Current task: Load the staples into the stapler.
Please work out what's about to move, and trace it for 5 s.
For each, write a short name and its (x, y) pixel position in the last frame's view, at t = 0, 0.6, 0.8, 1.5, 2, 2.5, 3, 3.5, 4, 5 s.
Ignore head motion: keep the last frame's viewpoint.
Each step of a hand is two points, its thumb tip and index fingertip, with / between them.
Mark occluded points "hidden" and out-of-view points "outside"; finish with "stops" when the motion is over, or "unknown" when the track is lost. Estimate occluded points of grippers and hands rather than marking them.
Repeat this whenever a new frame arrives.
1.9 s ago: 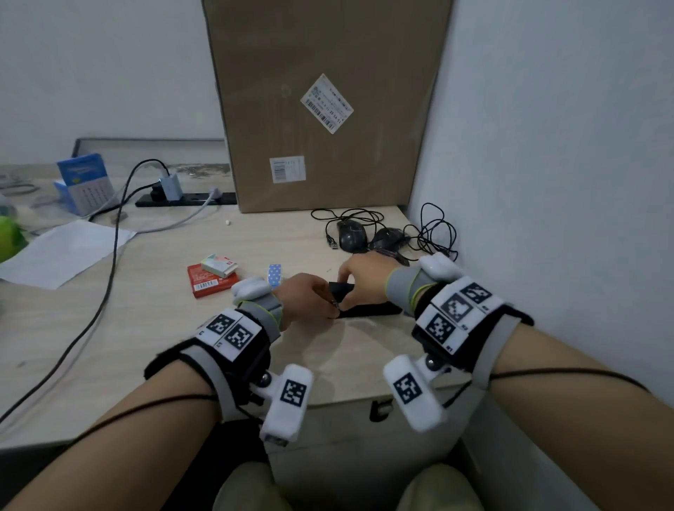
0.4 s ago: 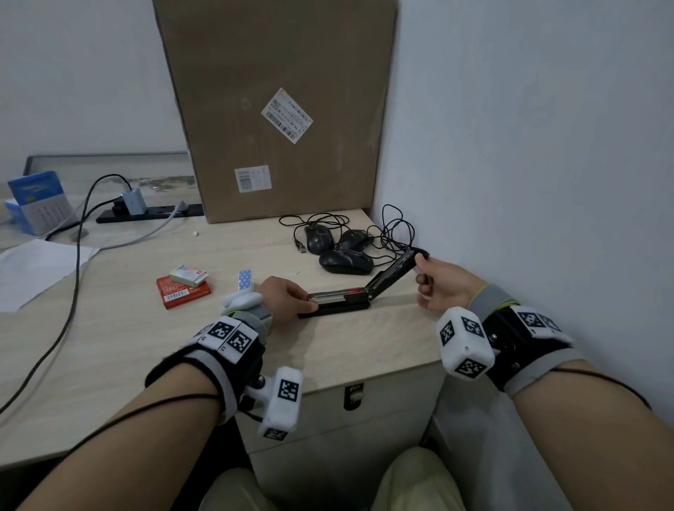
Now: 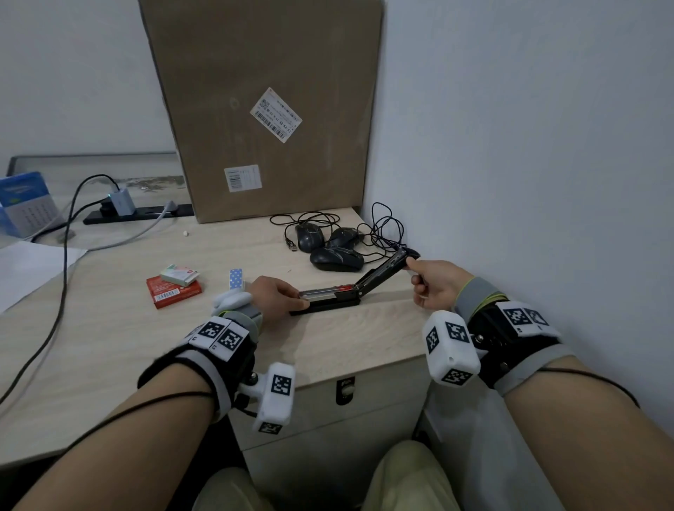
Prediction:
black stapler: (339, 296) (329, 297) (326, 297) (340, 296) (345, 297) (346, 298) (346, 298) (338, 299) (330, 303) (327, 305)
left hand: (310, 302)/(302, 298) (286, 318)/(277, 292) (300, 310)/(294, 293) (314, 297)/(307, 293) (315, 298)/(308, 296) (316, 300)/(308, 295) (317, 300)/(309, 295) (318, 301)/(311, 298) stops
right hand: (407, 259)/(404, 268) (313, 277)/(317, 250) (307, 300)/(317, 284) (364, 242)/(358, 241) (412, 265)/(414, 274) (408, 267)/(413, 286) (419, 258)/(411, 261) (336, 251)/(334, 248) (315, 283)/(317, 279) (314, 299)/(315, 294)

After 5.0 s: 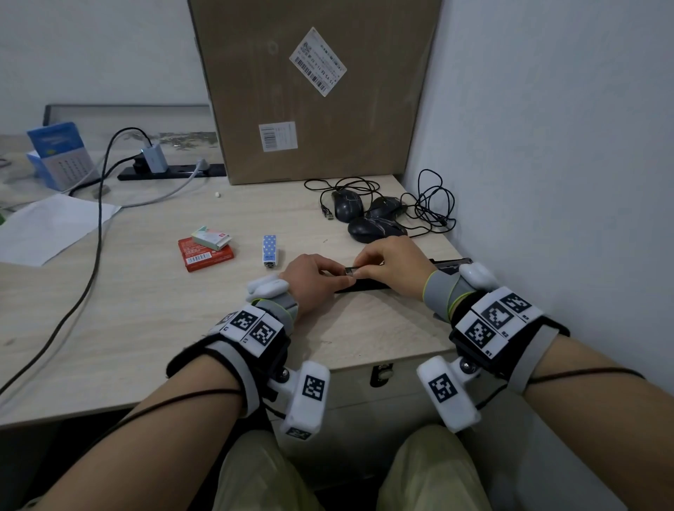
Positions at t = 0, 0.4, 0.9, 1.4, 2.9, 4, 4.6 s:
black stapler: (369, 281) (368, 281) (371, 280) (372, 280) (377, 279) (384, 277) (376, 280)
small strip of staples: hidden (351, 271) (353, 271) (361, 262) (361, 270) hidden hidden
left hand: (357, 276)/(349, 276) (358, 277)/(349, 277) (358, 277)/(349, 277) (357, 277)/(348, 278) (356, 277)/(349, 272) (355, 276)/(349, 273) (346, 293)/(340, 265)
right hand: (353, 273)/(354, 267) (356, 274)/(357, 271) (357, 268)/(360, 271) (360, 267)/(358, 256) (365, 262)/(366, 250) (430, 237)/(415, 211) (360, 278)/(349, 261)

